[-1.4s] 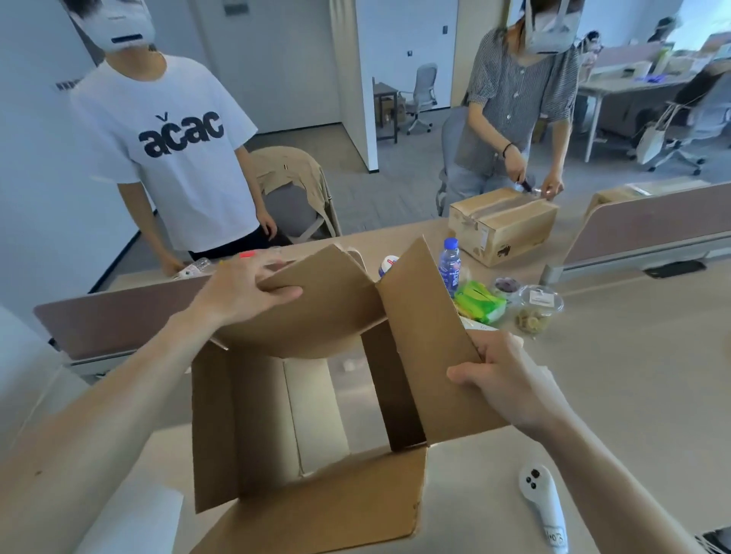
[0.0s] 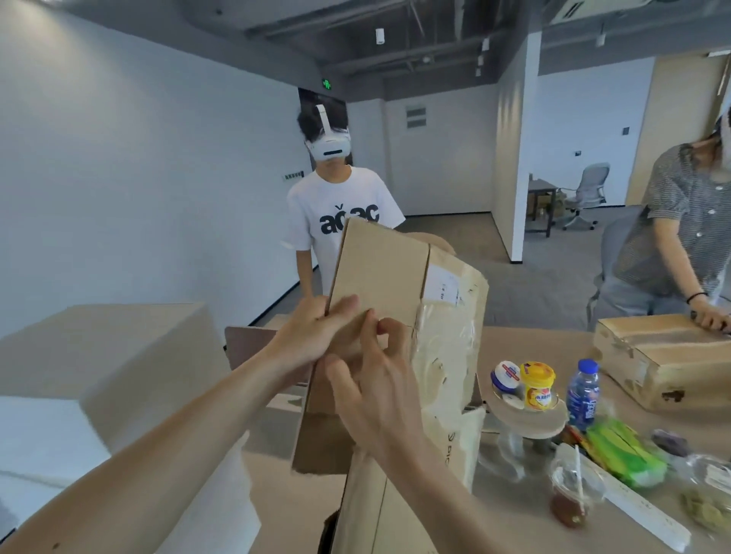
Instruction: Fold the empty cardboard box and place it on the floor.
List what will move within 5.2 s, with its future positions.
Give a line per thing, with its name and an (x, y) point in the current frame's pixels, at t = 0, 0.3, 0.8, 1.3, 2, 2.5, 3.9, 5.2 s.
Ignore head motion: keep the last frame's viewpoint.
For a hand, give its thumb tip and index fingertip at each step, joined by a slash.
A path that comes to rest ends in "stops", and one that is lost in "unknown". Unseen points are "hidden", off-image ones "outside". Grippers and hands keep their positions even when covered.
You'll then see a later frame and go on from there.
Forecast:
brown PICO cardboard box: (394, 388) (334, 359) (13, 354) outside outside outside outside outside
left hand: (361, 297)/(362, 329) (236, 216)/(261, 237) outside unknown
right hand: (335, 353)/(359, 309) (367, 314)/(357, 277) (161, 275)/(211, 245) outside outside outside outside outside

